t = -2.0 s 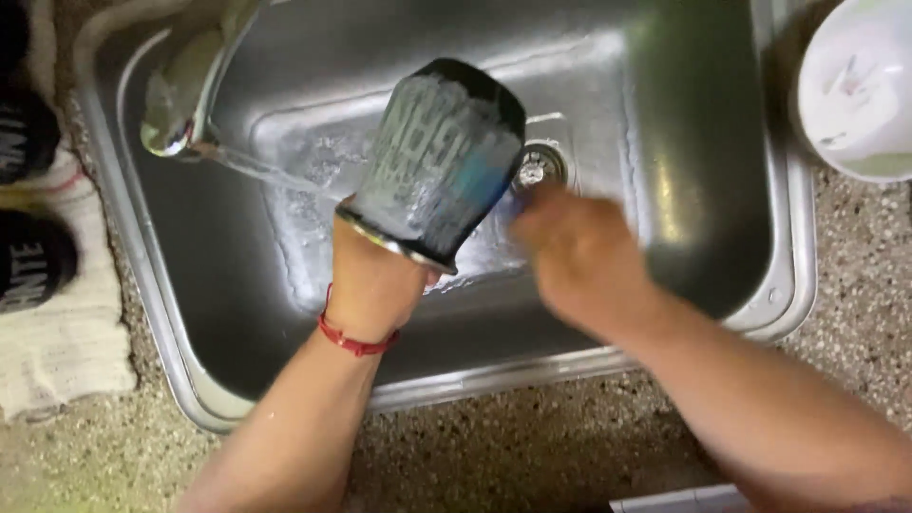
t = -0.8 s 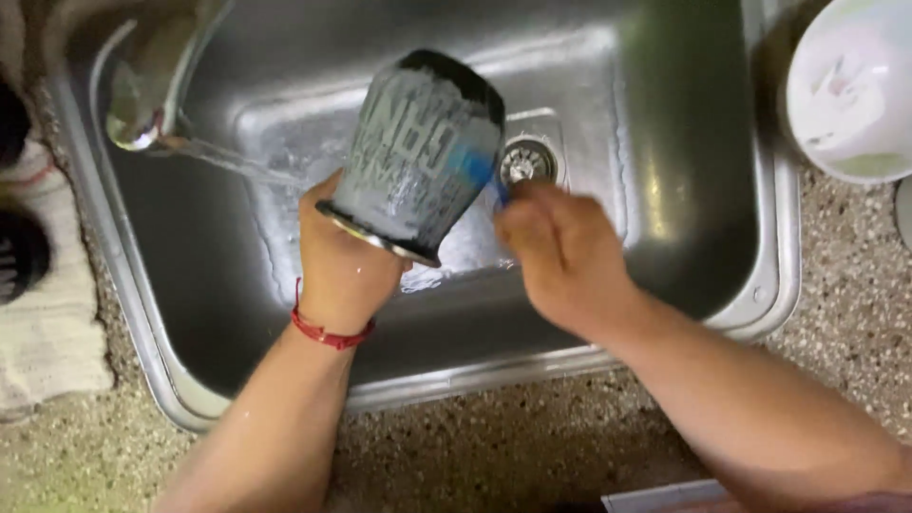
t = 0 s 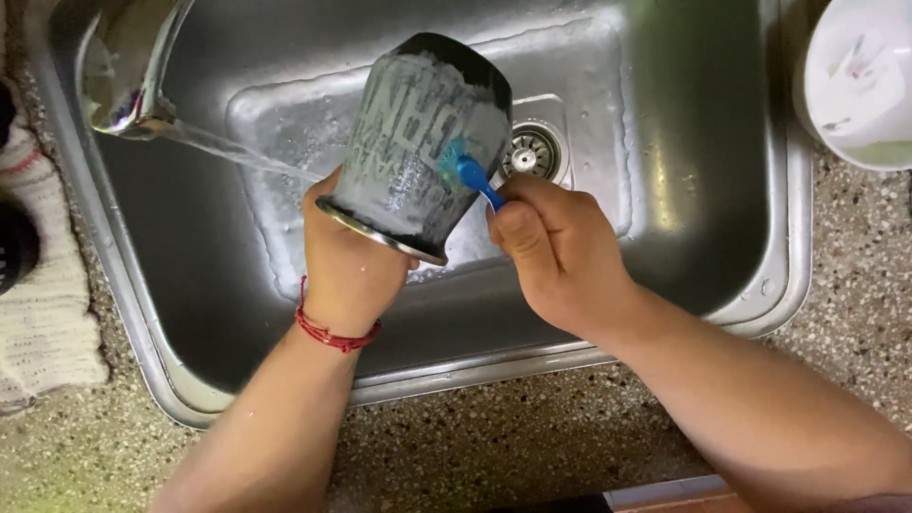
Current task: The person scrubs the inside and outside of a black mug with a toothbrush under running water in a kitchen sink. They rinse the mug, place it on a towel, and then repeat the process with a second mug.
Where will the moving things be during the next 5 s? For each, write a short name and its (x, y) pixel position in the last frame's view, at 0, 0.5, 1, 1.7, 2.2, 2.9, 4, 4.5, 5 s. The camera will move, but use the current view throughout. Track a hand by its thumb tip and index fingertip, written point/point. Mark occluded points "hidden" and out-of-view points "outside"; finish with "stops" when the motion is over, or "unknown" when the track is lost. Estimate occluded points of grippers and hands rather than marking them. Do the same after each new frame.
black mug with white lettering: (422, 148) (429, 151) (433, 152) (398, 137) (421, 162) (418, 156) (408, 147) (423, 152) (424, 161)
blue and yellow toothbrush: (493, 198) (493, 198) (494, 201) (497, 161) (506, 187) (492, 205) (492, 199) (517, 157) (467, 226)
left hand: (423, 192)/(409, 222) (424, 194)/(416, 234) (423, 195)/(422, 241) (429, 189)/(423, 237) (433, 188)/(426, 233) (419, 190)/(406, 226) (416, 200)/(401, 209) (401, 188)/(392, 183) (399, 170)/(387, 158)
right hand: (510, 193)/(502, 248) (510, 199)/(488, 246) (508, 197)/(483, 242) (501, 193)/(499, 233) (527, 184)/(509, 244) (493, 232)/(486, 255) (502, 218)/(495, 255) (492, 240)/(495, 283) (497, 248)/(490, 266)

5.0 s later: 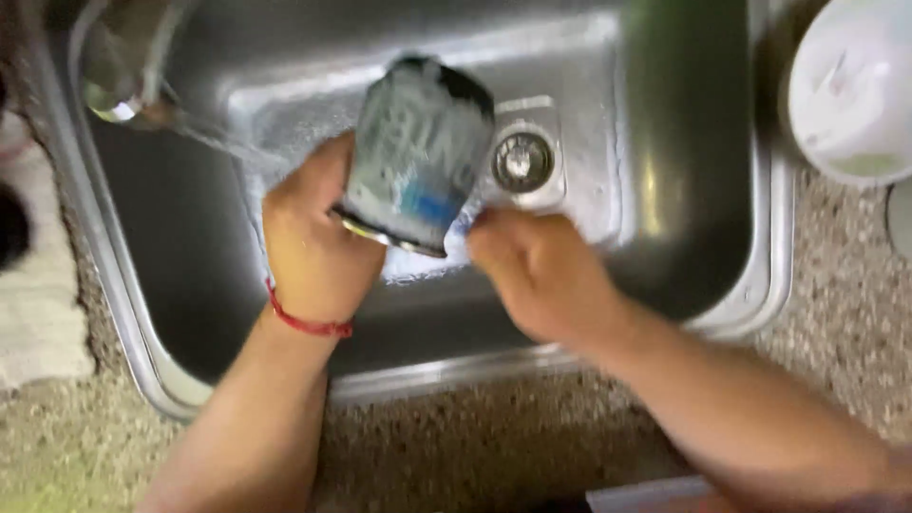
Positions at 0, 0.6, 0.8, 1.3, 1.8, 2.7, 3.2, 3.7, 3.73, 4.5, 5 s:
black mug with white lettering: (418, 154) (423, 154) (414, 148) (414, 140) (424, 164) (395, 159) (313, 167) (278, 178) (274, 180) (257, 128) (235, 141)
blue and yellow toothbrush: (459, 219) (487, 163) (494, 155) (467, 197) (459, 219) (515, 120) (537, 135) (353, 134) (353, 134) (348, 158) (314, 205)
left hand: (392, 162)/(380, 150) (388, 164)/(388, 149) (386, 157)/(382, 144) (386, 158)/(385, 147) (386, 159)/(380, 137) (349, 157)/(372, 124) (244, 196)/(285, 145) (223, 195)/(263, 141) (218, 197)/(260, 145) (213, 129)/(131, 47) (175, 107)/(166, 73)
right hand: (488, 242)/(481, 260) (505, 182)/(506, 232) (506, 197)/(503, 240) (487, 202)/(480, 243) (479, 213)/(484, 263) (525, 138)/(527, 202) (508, 155)/(525, 208) (317, 113)/(300, 103) (311, 115)/(293, 109) (335, 84)/(308, 66) (299, 117)/(291, 99)

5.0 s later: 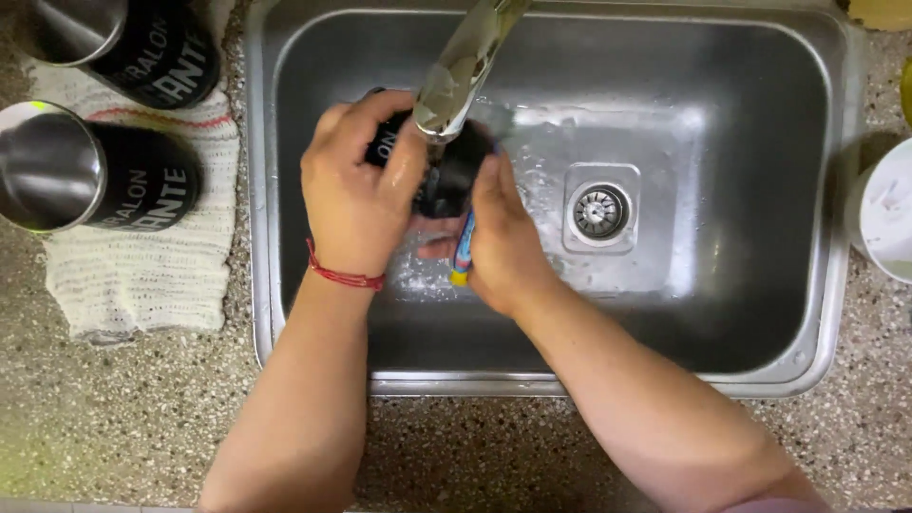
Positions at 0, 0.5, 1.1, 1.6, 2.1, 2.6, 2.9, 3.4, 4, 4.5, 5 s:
black mug with white lettering: (435, 164) (460, 152) (466, 165) (456, 177) (573, 249) (539, 221) (518, 202) (541, 219) (533, 220) (522, 209) (533, 213)
blue and yellow toothbrush: (469, 225) (543, 155) (502, 206) (517, 168) (656, 197) (591, 219) (582, 193) (588, 216) (607, 225) (583, 228) (582, 229)
left hand: (417, 132)/(415, 105) (428, 127)/(392, 117) (441, 154)/(435, 203) (392, 159)/(399, 121) (559, 279)/(560, 192) (571, 258)/(539, 177) (556, 242)/(511, 165) (558, 249)/(554, 191) (508, 227)/(571, 224) (486, 203)/(561, 229) (516, 209)/(557, 229)
right hand: (495, 156)/(465, 136) (514, 133)/(500, 117) (508, 118)/(467, 163) (497, 127)/(453, 152) (634, 199)/(595, 186) (604, 216)/(610, 234) (582, 208)/(585, 223) (604, 221)/(607, 242) (625, 235)/(604, 251) (600, 230)/(586, 260) (608, 219)/(601, 256)

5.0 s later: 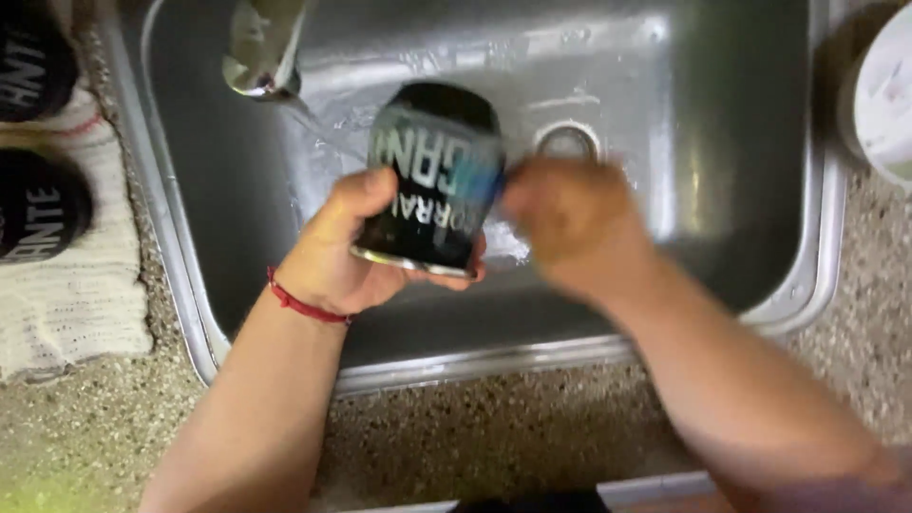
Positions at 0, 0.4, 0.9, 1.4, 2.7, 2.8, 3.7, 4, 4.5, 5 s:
black mug with white lettering: (432, 178) (426, 170) (424, 172) (428, 178) (442, 185) (443, 188) (418, 184) (425, 190) (403, 190) (435, 186)
blue and yellow toothbrush: (499, 187) (501, 158) (492, 179) (491, 175) (479, 177) (483, 178) (480, 216) (488, 216) (488, 228) (490, 194)
left hand: (395, 178)/(476, 191) (392, 163)/(460, 155) (374, 150)/(463, 143) (387, 136)/(449, 129) (427, 181)/(415, 115) (462, 228)/(424, 115) (372, 227)/(464, 183) (363, 216)/(462, 191) (326, 211)/(449, 170) (414, 233)/(451, 147)
right hand: (524, 171)/(530, 215) (509, 164)/(516, 196) (498, 197)/(507, 223) (497, 193)/(523, 227) (487, 183)/(513, 221) (495, 176)/(528, 216) (502, 199)/(505, 229) (504, 222)/(513, 246) (516, 209)/(511, 239) (504, 198)/(528, 236)

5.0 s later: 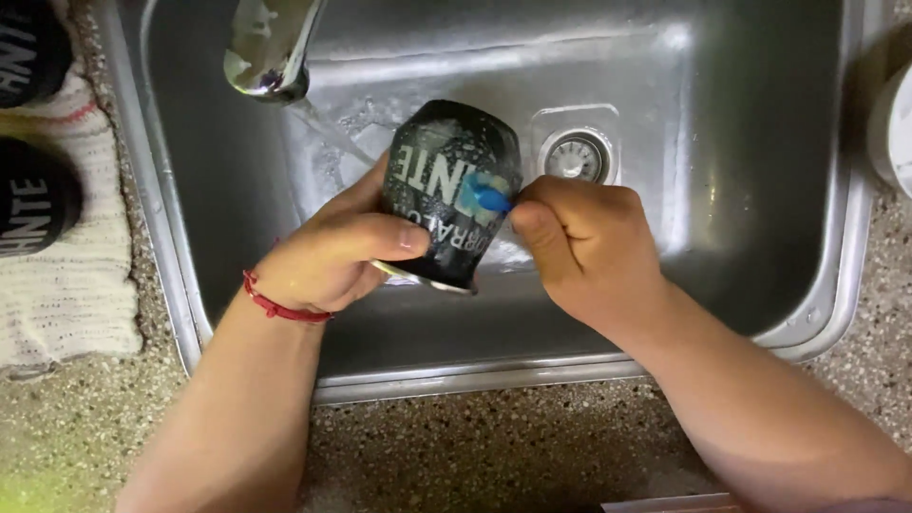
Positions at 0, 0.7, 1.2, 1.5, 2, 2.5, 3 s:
black mug with white lettering: (447, 194) (429, 173) (378, 117) (343, 109) (359, 149) (344, 156) (350, 144)
blue and yellow toothbrush: (506, 205) (519, 186) (538, 156) (549, 145) (545, 183) (451, 189) (439, 168)
left hand: (424, 244)/(465, 153) (398, 220)/(469, 167) (368, 133)/(382, 95) (287, 106)/(348, 82) (329, 155)/(339, 88) (281, 175)/(270, 87) (258, 109)/(311, 98)
right hand: (522, 211)/(542, 251) (534, 187)/(535, 225) (553, 153)/(528, 207) (565, 144)/(538, 205) (501, 191)/(510, 220) (421, 134)/(422, 177) (384, 149)/(397, 141)

